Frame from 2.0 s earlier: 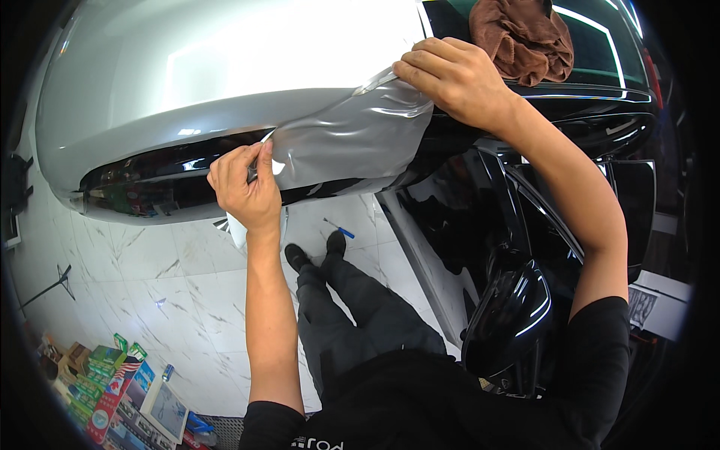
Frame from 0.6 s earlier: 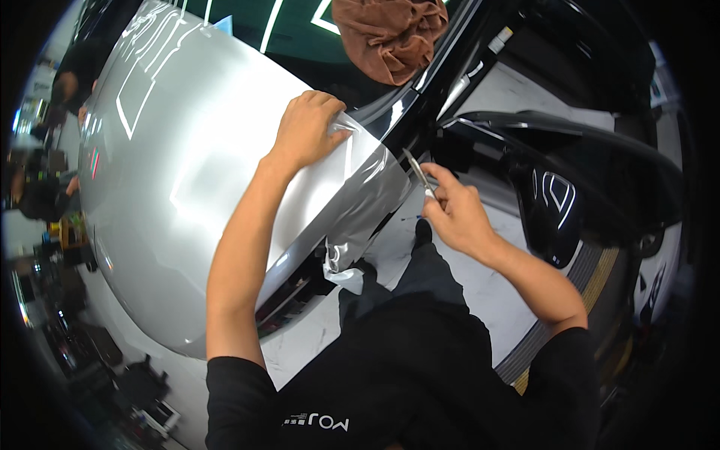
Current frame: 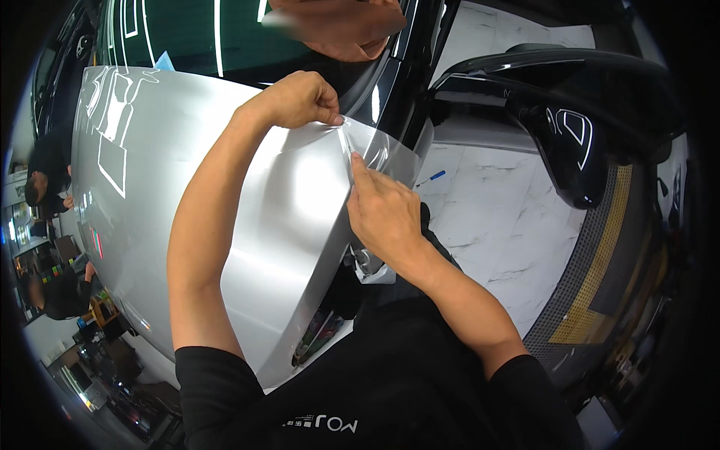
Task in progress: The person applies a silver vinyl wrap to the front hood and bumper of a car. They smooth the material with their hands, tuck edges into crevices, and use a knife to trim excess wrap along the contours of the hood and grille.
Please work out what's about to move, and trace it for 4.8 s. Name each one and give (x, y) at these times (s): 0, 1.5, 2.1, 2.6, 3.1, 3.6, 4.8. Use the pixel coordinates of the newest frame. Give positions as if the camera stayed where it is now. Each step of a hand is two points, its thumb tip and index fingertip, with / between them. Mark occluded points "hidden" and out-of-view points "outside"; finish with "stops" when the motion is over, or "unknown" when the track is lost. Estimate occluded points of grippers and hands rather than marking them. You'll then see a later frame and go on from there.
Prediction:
slim metal utility knife: (351, 150) (350, 148) (349, 155) (353, 163) (356, 173) (359, 185) (359, 196)
right hand: (357, 193)/(358, 155) (361, 192)/(356, 154) (361, 196)/(357, 161) (361, 204)/(359, 171) (361, 217)/(360, 180) (362, 227)/(363, 190) (363, 237)/(364, 202)

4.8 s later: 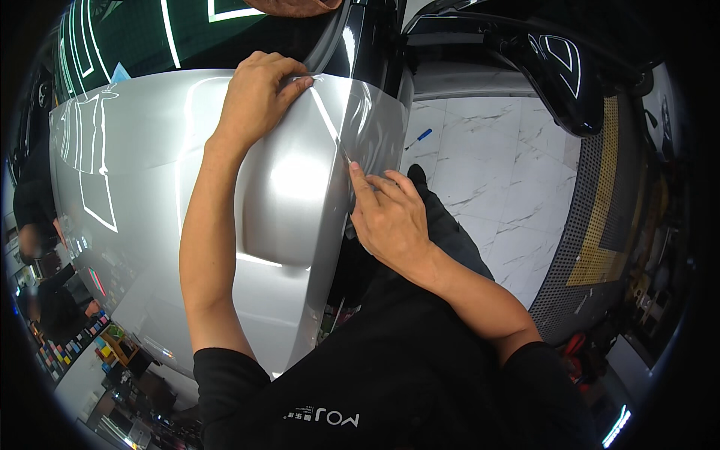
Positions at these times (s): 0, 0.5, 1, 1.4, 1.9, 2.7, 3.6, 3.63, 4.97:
slim metal utility knife: (348, 160) (349, 163) (348, 166) (426, 183) (408, 163) (378, 139) (434, 141) (434, 140) (423, 45)
large silver vinyl wrap sheet: (180, 208) (180, 210) (181, 210) (191, 225) (203, 241) (214, 263) (202, 253) (203, 254) (157, 240)
silver vinyl offcut: (365, 227) (365, 227) (365, 227) (365, 227) (386, 212) (412, 168) (406, 162) (406, 161) (396, 91)
left hand: (307, 81)/(299, 75) (307, 80)/(298, 76) (305, 81)/(297, 74) (301, 144)/(291, 132) (367, 222)/(347, 221) (414, 168)/(406, 169) (352, 144)/(365, 146) (354, 142)/(365, 146) (370, 82)/(386, 98)
right hand: (361, 203)/(354, 165) (363, 206)/(357, 168) (365, 207)/(357, 170) (407, 195)/(408, 184) (385, 178)/(389, 170) (381, 150)/(385, 149) (422, 155)/(430, 157) (423, 152)/(431, 155) (399, 67)/(424, 85)

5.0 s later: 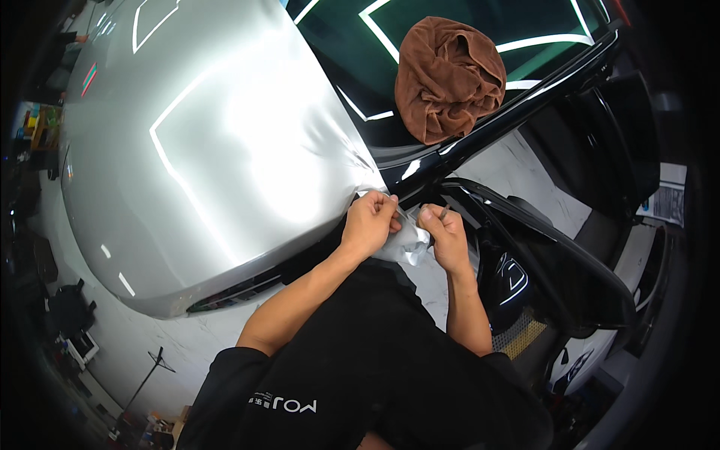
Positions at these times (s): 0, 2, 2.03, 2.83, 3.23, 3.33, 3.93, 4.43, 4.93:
slim metal utility knife: (442, 214) (388, 189) (390, 190) (417, 171) (416, 161) (419, 162) (428, 158) (494, 182) (447, 276)
large silver vinyl wrap sheet: (202, 157) (197, 139) (200, 138) (210, 125) (213, 120) (215, 119) (205, 127) (203, 128) (190, 119)
silver vinyl offcut: (406, 238) (382, 225) (384, 224) (411, 203) (409, 198) (409, 198) (408, 196) (460, 202) (422, 288)
left hand: (396, 197)/(394, 212) (354, 185)/(329, 194) (354, 184)/(328, 194) (359, 178)/(336, 196) (359, 175)/(341, 189) (359, 175)/(341, 188) (361, 172)/(346, 184) (360, 167)/(345, 182) (339, 161)/(317, 177)
right hand: (418, 212)/(420, 232) (377, 199)/(385, 199) (378, 198)/(385, 200) (403, 179)/(415, 185) (405, 173)/(411, 178) (405, 173)/(412, 180) (413, 162)/(415, 167) (472, 182)/(475, 191) (426, 283)/(443, 279)

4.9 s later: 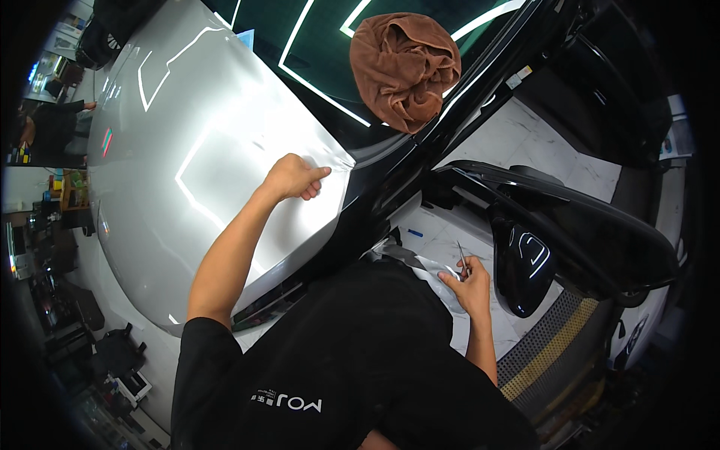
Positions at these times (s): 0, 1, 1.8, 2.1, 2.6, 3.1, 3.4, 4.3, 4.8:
slim metal utility knife: (464, 263) (481, 315) (334, 126) (219, 82) (180, 67) (174, 53) stops
left hand: (330, 169)/(314, 188) (317, 166)/(306, 190) (290, 119)/(244, 114) (296, 122)/(247, 115) (296, 124)/(253, 119) (295, 127)/(255, 119) (294, 124)/(257, 119) stops
right hand: (443, 273)/(461, 267) (477, 317)/(478, 315) (330, 143)/(335, 118) (222, 92)/(221, 74) (180, 72)/(179, 62) (173, 60)/(174, 51) (172, 57)/(175, 53) stops

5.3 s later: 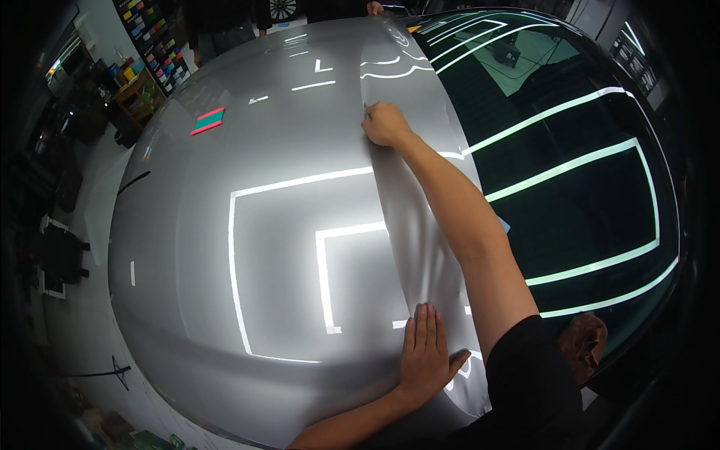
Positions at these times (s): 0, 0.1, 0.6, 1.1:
right hand: (366, 123)/(369, 118) (367, 123)/(369, 119) (368, 127)/(371, 123) (371, 134)/(374, 132)

